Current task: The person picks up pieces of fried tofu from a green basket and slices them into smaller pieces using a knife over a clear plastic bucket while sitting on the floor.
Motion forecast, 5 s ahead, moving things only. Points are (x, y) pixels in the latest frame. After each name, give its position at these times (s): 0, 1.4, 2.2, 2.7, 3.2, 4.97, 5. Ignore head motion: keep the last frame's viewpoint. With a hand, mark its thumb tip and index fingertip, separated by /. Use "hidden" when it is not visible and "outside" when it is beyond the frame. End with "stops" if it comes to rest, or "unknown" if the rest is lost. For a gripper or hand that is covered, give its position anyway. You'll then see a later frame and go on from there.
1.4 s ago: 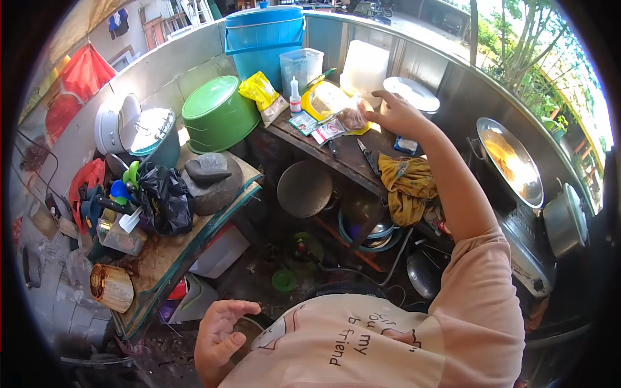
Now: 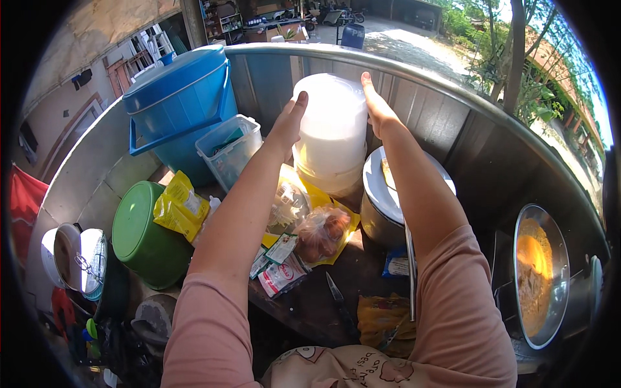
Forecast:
clear plastic bucket: (330, 121) (149, 125) outside outside outside outside hidden
left hand: (302, 89)/(299, 100) (75, 214)/(100, 171) outside outside/(210, 380) outside unknown
right hand: (365, 71)/(361, 91) (219, 165)/(223, 49) outside outside (311, 368)/(303, 347) unknown

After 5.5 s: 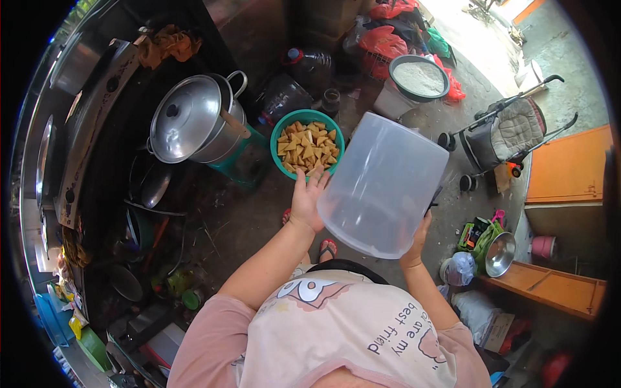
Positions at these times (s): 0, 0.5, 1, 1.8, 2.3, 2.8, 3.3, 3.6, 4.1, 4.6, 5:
clear plastic bucket: (382, 186) (375, 186) (356, 177) (354, 170) stops
black-handled knife: (433, 201) (404, 198) (379, 185) (387, 177) (360, 172) (360, 177) (353, 175) (354, 173) (355, 176) stops
fried tofu triangle with white edge: hidden (308, 137) (308, 137) (312, 135) (343, 157) hidden hidden hidden hidden hidden hidden
fried tofu triangle with white edge: hidden hidden hidden hidden hidden hidden (329, 151) (339, 159) (342, 164) (345, 167) (349, 167)
left hand: (297, 169)/(323, 165) (307, 185)/(304, 181) (296, 136)/(297, 130) (308, 135)/(309, 128) (340, 153)/(346, 148) (311, 145)/(302, 138) (327, 150)/(331, 144) (336, 158)/(342, 153) (340, 164)/(346, 159) (343, 168)/(348, 162) (348, 168)/(352, 163)
right hand: (403, 219)/(416, 205) (394, 206)/(395, 206) (372, 193)/(372, 192) (382, 186)/(384, 180) (364, 180)/(366, 174) (364, 185)/(365, 180) (356, 182)/(356, 176) (357, 181)/(358, 175) (359, 183)/(360, 177) stops

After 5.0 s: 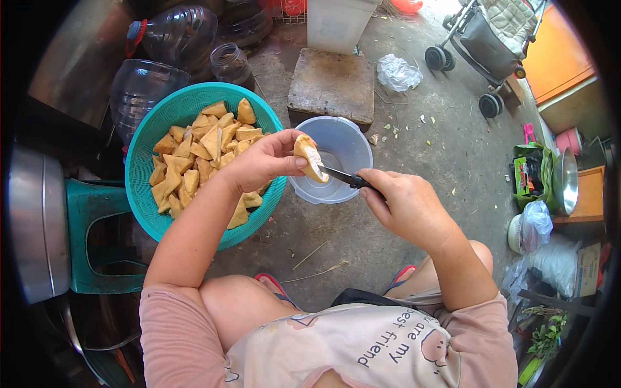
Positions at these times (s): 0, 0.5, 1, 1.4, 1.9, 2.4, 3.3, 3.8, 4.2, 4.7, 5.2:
black-handled knife: (349, 178) (383, 159) (354, 159) (349, 159) (352, 169) (430, 132) (400, 136) (364, 145) (347, 161) (349, 164) (353, 165)
fried tofu triangle with white edge: (311, 159) (326, 169) stops
fried tofu triangle with white edge: hidden hidden (230, 134) (292, 142) (299, 148) (313, 331) (318, 156) stops
fried tofu piece with white edge: hidden hidden hidden hidden hidden hidden hidden (256, 133) (294, 144) (298, 150) (222, 125)
left hand: (308, 162)/(315, 145) (302, 149)/(300, 134) (228, 146)/(226, 127) (281, 141)/(289, 121) (293, 148)/(299, 131) (305, 333)/(306, 236) (248, 159)/(249, 140) (242, 112)/(252, 112) (290, 141)/(295, 131) (296, 159)/(295, 133) (231, 130)/(224, 128)
right hand: (367, 192)/(363, 179) (399, 174)/(395, 163) (371, 174)/(367, 158) (366, 177)/(362, 161) (369, 185)/(365, 167) (445, 153)/(432, 145) (413, 149)/(407, 144) (381, 163)/(375, 152) (366, 178)/(362, 160) (369, 181)/(365, 161) (372, 182)/(368, 163)

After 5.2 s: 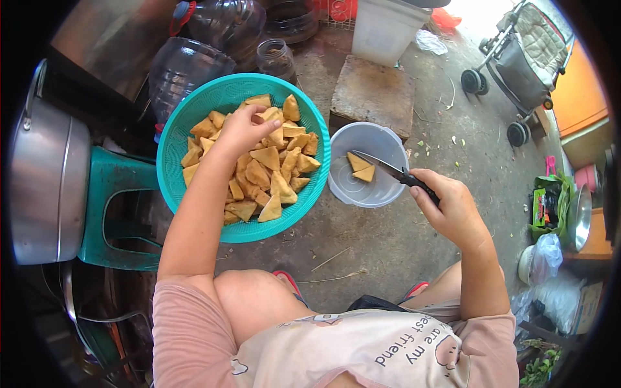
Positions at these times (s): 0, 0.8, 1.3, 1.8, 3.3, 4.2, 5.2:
black-handled knife: (399, 175) (396, 169) (395, 174) (393, 179) (410, 179) (503, 173) (417, 146)
fried tofu triangle: hidden (314, 136) (335, 148) (343, 156) (355, 187) stops
fried tofu triangle: hidden hidden hidden hidden hidden (446, 169) (357, 167)
left hand: (278, 123)/(270, 120) (313, 139)/(317, 125) (334, 152)/(340, 132) (346, 161)/(349, 143) (274, 194)/(277, 183) (463, 181)/(456, 152) (282, 145)/(270, 138)
right hand: (415, 193)/(413, 175) (412, 188)/(409, 171) (409, 192)/(409, 174) (410, 196)/(409, 181) (428, 193)/(424, 181) (515, 183)/(510, 171) (437, 153)/(431, 144)

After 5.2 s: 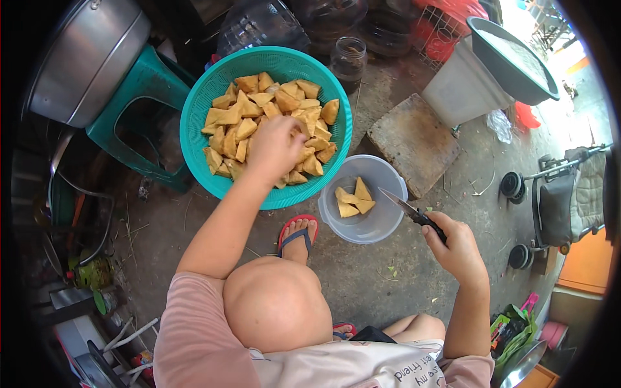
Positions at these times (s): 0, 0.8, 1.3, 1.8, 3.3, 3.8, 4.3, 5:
black-handled knife: (414, 213) (359, 188) (369, 198) (428, 222) (386, 212) (419, 219) (395, 196) (379, 202)
fried tofu triangle: hidden (306, 167) (326, 176) (347, 215) stops
fried tofu triangle: hidden hidden hidden (306, 153) (335, 187) (336, 207) stops
fried tofu triangle: hidden hidden hidden hidden hidden hidden (302, 155) (328, 178)
left hand: (304, 138)/(298, 125) (298, 168)/(303, 146) (319, 175)/(323, 155) (311, 160)/(310, 140) (341, 193)/(345, 171) (237, 115)/(229, 100) (298, 153)/(305, 134) (329, 185)/(335, 162)
right hand: (427, 231)/(428, 220) (376, 205)/(376, 191) (384, 215)/(386, 201) (438, 239)/(440, 230) (408, 228)/(409, 217) (433, 236)/(433, 223) (413, 216)/(414, 199) (397, 220)/(400, 210)

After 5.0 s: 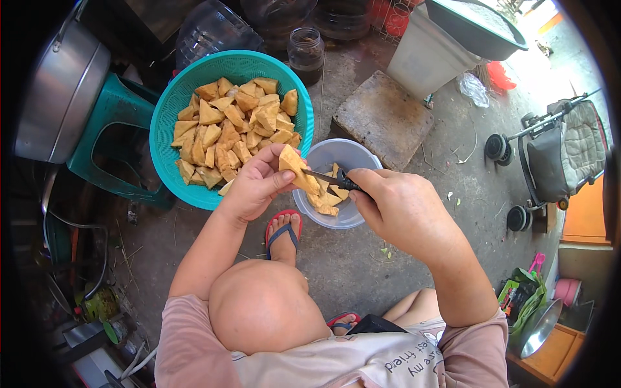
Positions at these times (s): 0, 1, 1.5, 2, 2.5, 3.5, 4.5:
black-handled knife: (340, 181) (402, 200) (345, 162) (349, 170) (351, 182) (367, 271) (427, 323)
fried tofu triangle: (298, 170) (319, 171) stops
fried tofu triangle: hidden hidden (270, 142) (290, 156) (304, 165) (328, 186) (328, 186)
left hand: (291, 174)/(294, 150) (210, 114)/(197, 103) (256, 144)/(258, 119) (280, 164)/(285, 133) (295, 170)/(300, 140) outside/(237, 375) (317, 369)/(314, 364)
right hand: (362, 197)/(365, 186) (416, 215)/(416, 203) (368, 181)/(368, 164) (367, 186)/(372, 177) (373, 195)/(379, 188) (372, 293)/(364, 285) (426, 342)/(426, 329)

